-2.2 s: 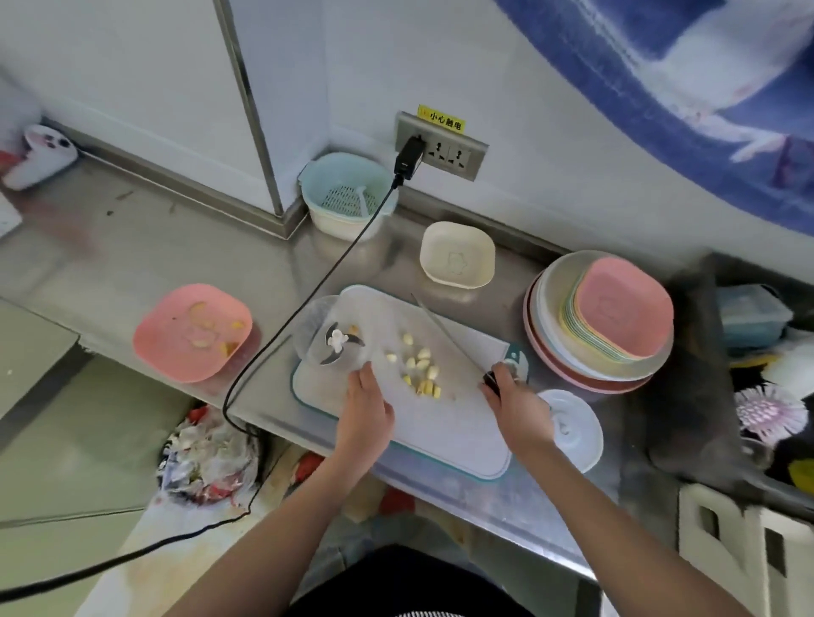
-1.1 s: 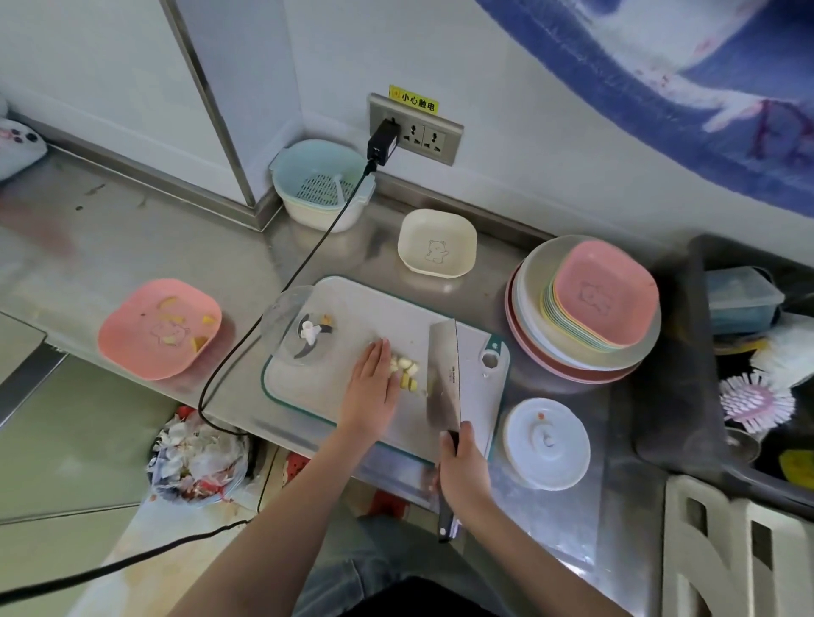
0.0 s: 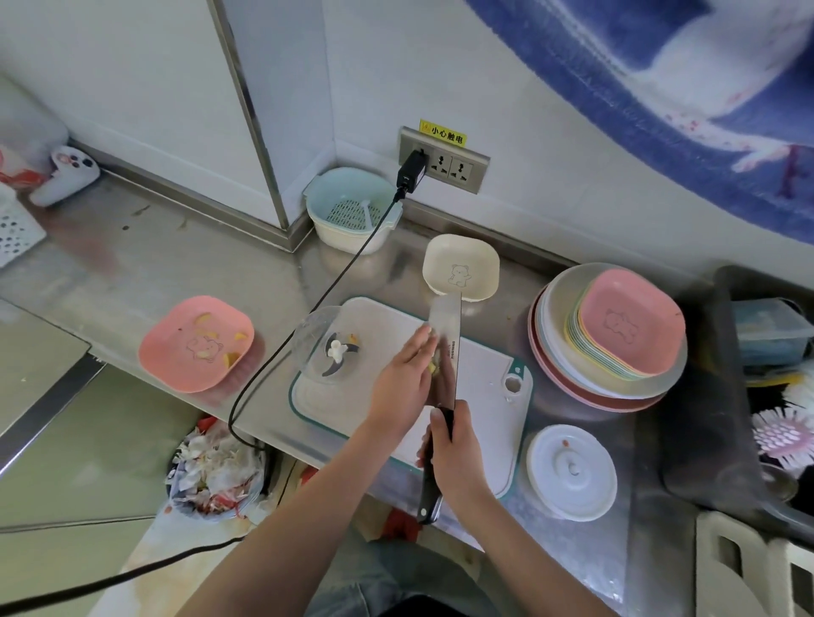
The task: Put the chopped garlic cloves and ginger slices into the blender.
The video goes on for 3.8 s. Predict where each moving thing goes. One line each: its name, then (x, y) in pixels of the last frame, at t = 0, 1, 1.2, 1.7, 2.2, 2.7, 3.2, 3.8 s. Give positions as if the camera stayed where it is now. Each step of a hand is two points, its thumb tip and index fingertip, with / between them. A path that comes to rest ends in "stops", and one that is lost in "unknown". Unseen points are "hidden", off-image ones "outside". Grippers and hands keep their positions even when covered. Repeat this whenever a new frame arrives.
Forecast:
cleaver with black handle: (441, 388) (452, 371) (477, 398) (472, 407) stops
chopped garlic and ginger pieces: (434, 361) (311, 343) stops
small garlic clove piece: hidden (415, 267) (415, 267) (415, 267) (414, 294) (412, 320) (387, 345) (562, 424)
left hand: (422, 363)/(434, 333) (367, 362)/(380, 347) (392, 370)/(401, 358) (376, 360)/(391, 346) (293, 336)/(306, 319) (318, 331)/(329, 320) (343, 337)/(354, 327) (551, 430)/(564, 427)
right hand: (433, 409)/(431, 409) (453, 388)/(458, 393) (481, 408)/(485, 417) (459, 362)/(461, 353) (416, 281)/(410, 262) (421, 324)/(412, 316) (385, 353)/(378, 351) (547, 430)/(565, 411)

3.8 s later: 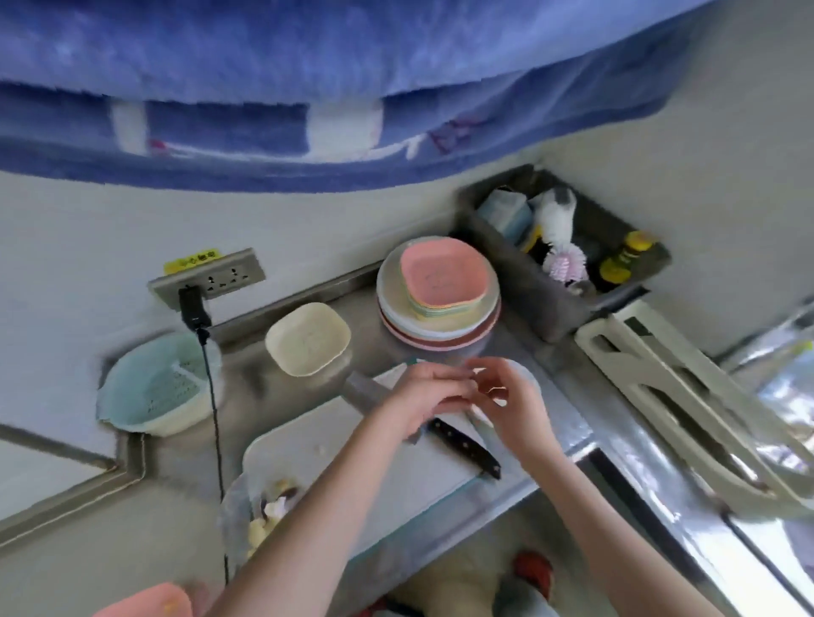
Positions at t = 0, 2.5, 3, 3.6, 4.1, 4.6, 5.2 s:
small garlic clove piece: (473, 380) outside outside outside (482, 424) (259, 494) hidden
left hand: (472, 389)/(476, 377) outside outside outside (474, 414)/(487, 422) (258, 508)/(260, 485) (309, 443)/(320, 427)
right hand: (470, 392)/(467, 369) outside outside outside (474, 422)/(472, 407) (281, 494)/(272, 481) (357, 466)/(355, 452)

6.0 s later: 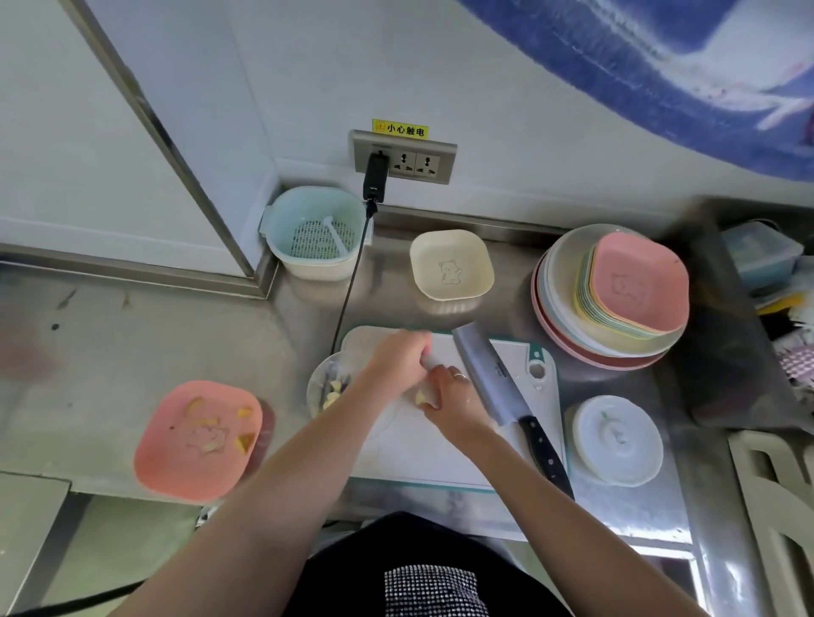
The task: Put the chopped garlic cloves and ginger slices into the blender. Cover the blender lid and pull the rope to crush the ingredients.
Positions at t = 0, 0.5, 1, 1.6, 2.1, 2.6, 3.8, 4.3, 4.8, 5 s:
clear chopper bowl with blades: (340, 388) (340, 388) (361, 396) (428, 398) (431, 399) (432, 399) (438, 398) (437, 405) (422, 400) (421, 399)
white round chopper lid with pull cord: (616, 440) (616, 440) (616, 440) (616, 440) (616, 440) (616, 440) (513, 360) (443, 369) (425, 389) (424, 389)
left hand: (417, 362)/(424, 356) (357, 380)/(370, 376) (325, 367)/(327, 371) (394, 372)/(399, 379) (394, 379)/(400, 378) (403, 376)/(400, 379) (413, 330)/(410, 344) (433, 351)/(424, 367) (401, 367)/(402, 370) (399, 364)/(401, 369)
right hand: (428, 402)/(432, 385) (418, 379)/(418, 368) (514, 408)/(507, 383) (442, 391)/(428, 379) (423, 394)/(437, 392) (477, 369)/(466, 359) (548, 342)/(557, 324) (409, 401)/(455, 326) (396, 436)/(430, 340) (396, 425)/(426, 332)

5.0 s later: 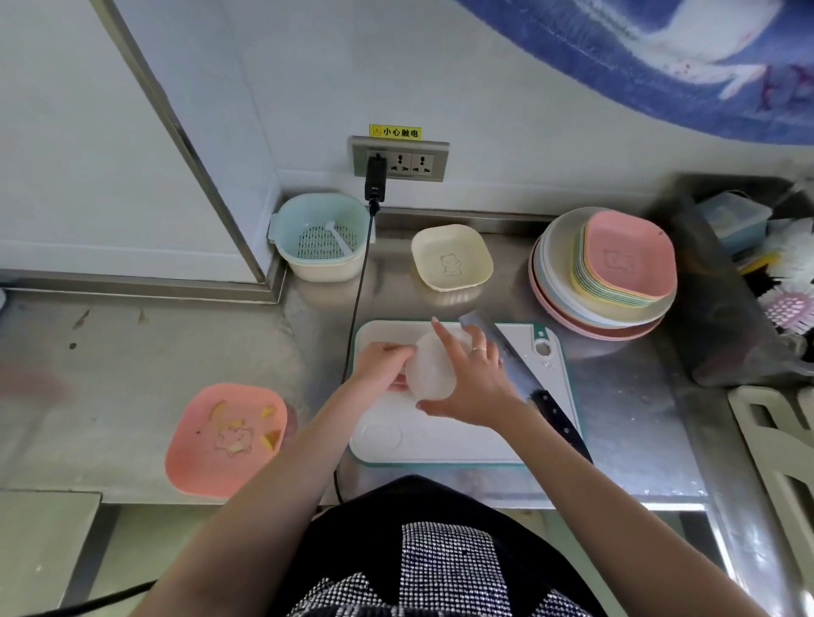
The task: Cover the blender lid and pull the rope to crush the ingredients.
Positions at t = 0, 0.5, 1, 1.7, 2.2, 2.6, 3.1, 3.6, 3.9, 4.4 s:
clear chopper bowl with blades: (436, 384) (438, 380) (412, 342) (409, 328) (435, 329) (441, 353) (419, 358) (416, 359) stops
white round chopper lid with pull cord: (441, 369) (442, 362) (433, 324) (425, 315) (442, 315) (446, 341) (416, 344) stops
white pull-cord handle: hidden hidden hidden hidden hidden hidden hidden (465, 365) (537, 378) (529, 372)
left hand: (414, 350)/(416, 356) (417, 336)/(421, 335) (398, 318)/(419, 333) (413, 284)/(439, 319) (431, 273)/(439, 299) (433, 298)/(434, 299) (404, 393)/(452, 323) (417, 390)/(452, 327) (421, 394)/(452, 326) (422, 387)/(451, 327)
right hand: (418, 406)/(438, 316) (420, 402)/(439, 319) (412, 355)/(447, 285) (414, 373)/(414, 271) (412, 347)/(448, 271) (473, 326)/(457, 329) (442, 363)/(451, 336) (458, 384)/(472, 387) (531, 393)/(543, 400) (523, 372)/(534, 384)

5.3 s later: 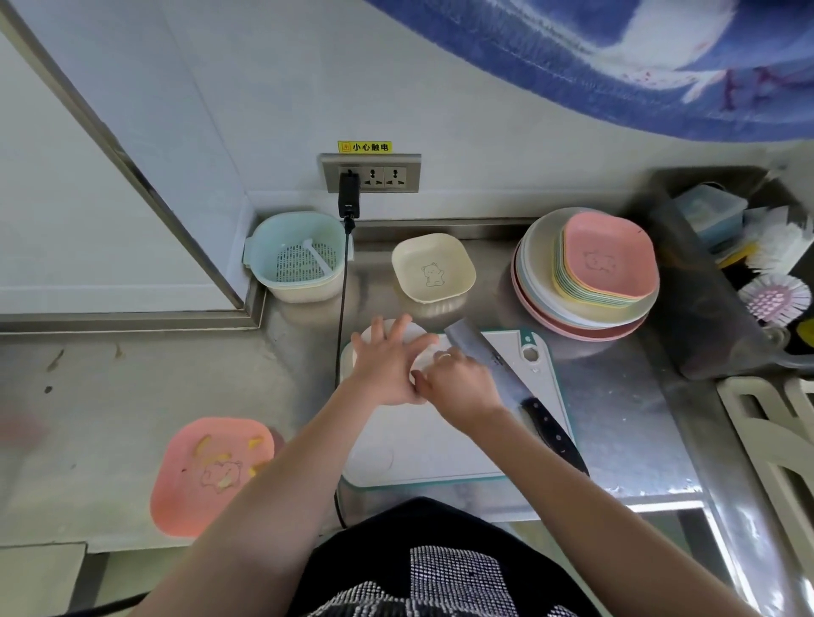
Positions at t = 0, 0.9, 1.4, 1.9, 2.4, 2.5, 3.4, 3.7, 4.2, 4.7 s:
clear chopper bowl with blades: (394, 370) (395, 367) (396, 368) (394, 363) (399, 372) (396, 373) (402, 364) (415, 368) (425, 368) (430, 367)
white round chopper lid with pull cord: (393, 357) (394, 355) (395, 357) (393, 349) (397, 358) (395, 359) (401, 352) (415, 357) (425, 357) (430, 356)
white pull-cord handle: (430, 366) (525, 379) (447, 357) (437, 365) (433, 367) (431, 367) (500, 373) (477, 369) stops
left hand: (423, 393)/(434, 341) (420, 397)/(431, 338) (410, 415)/(433, 326) (421, 387)/(433, 324) (407, 409)/(428, 328) (408, 408)/(429, 333) (408, 391)/(437, 322) (421, 399)/(449, 329) (429, 397)/(459, 330) (437, 400)/(464, 330)
right hand: (418, 368)/(434, 370) (526, 370)/(537, 384) (435, 369)/(440, 364) (429, 405)/(436, 399) (423, 396)/(434, 400) (422, 396)/(433, 403) (495, 390)/(496, 397) (472, 383)/(479, 385) (465, 383)/(481, 394) (464, 380)/(478, 388)

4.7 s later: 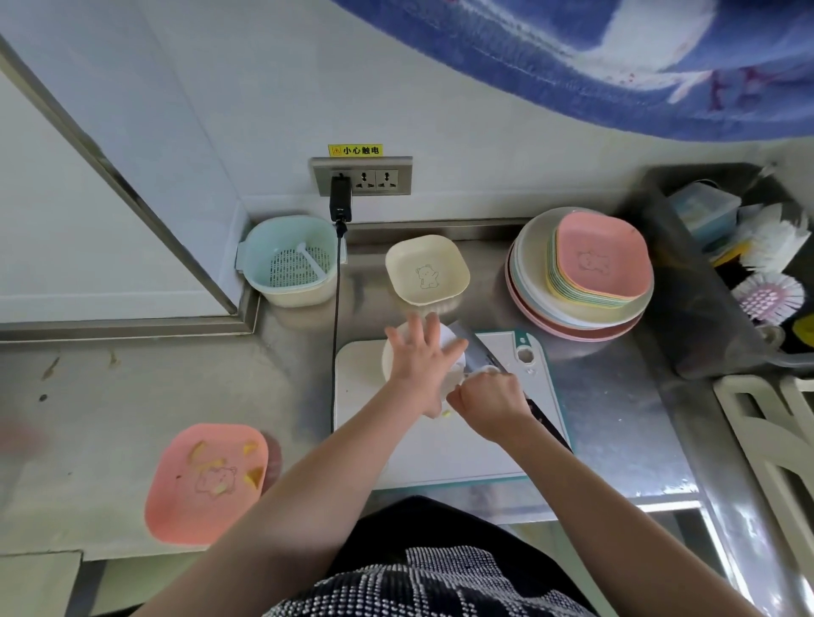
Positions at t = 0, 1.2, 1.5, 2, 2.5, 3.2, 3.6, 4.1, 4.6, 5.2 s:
clear chopper bowl with blades: (424, 370) (410, 367) (417, 367) (399, 365) stops
white round chopper lid with pull cord: (424, 359) (409, 355) (417, 356) (400, 354) stops
white pull-cord handle: (476, 375) (538, 380) (465, 376) (448, 374) (459, 374) (472, 372) (443, 369) (442, 373) (434, 369) (454, 367)
left hand: (431, 404)/(458, 333) (419, 395)/(443, 325) (423, 397)/(450, 330) (412, 394)/(434, 325) (414, 392)/(439, 323) (410, 391)/(434, 322) (414, 391)/(437, 322) stops
right hand: (457, 383)/(472, 390) (544, 377)/(547, 392) (460, 381)/(466, 390) (433, 381)/(444, 386) (448, 382)/(459, 389) (463, 370)/(477, 383) (428, 379)/(445, 387) (430, 382)/(450, 407) (424, 380)/(445, 400) (444, 369)/(455, 372)

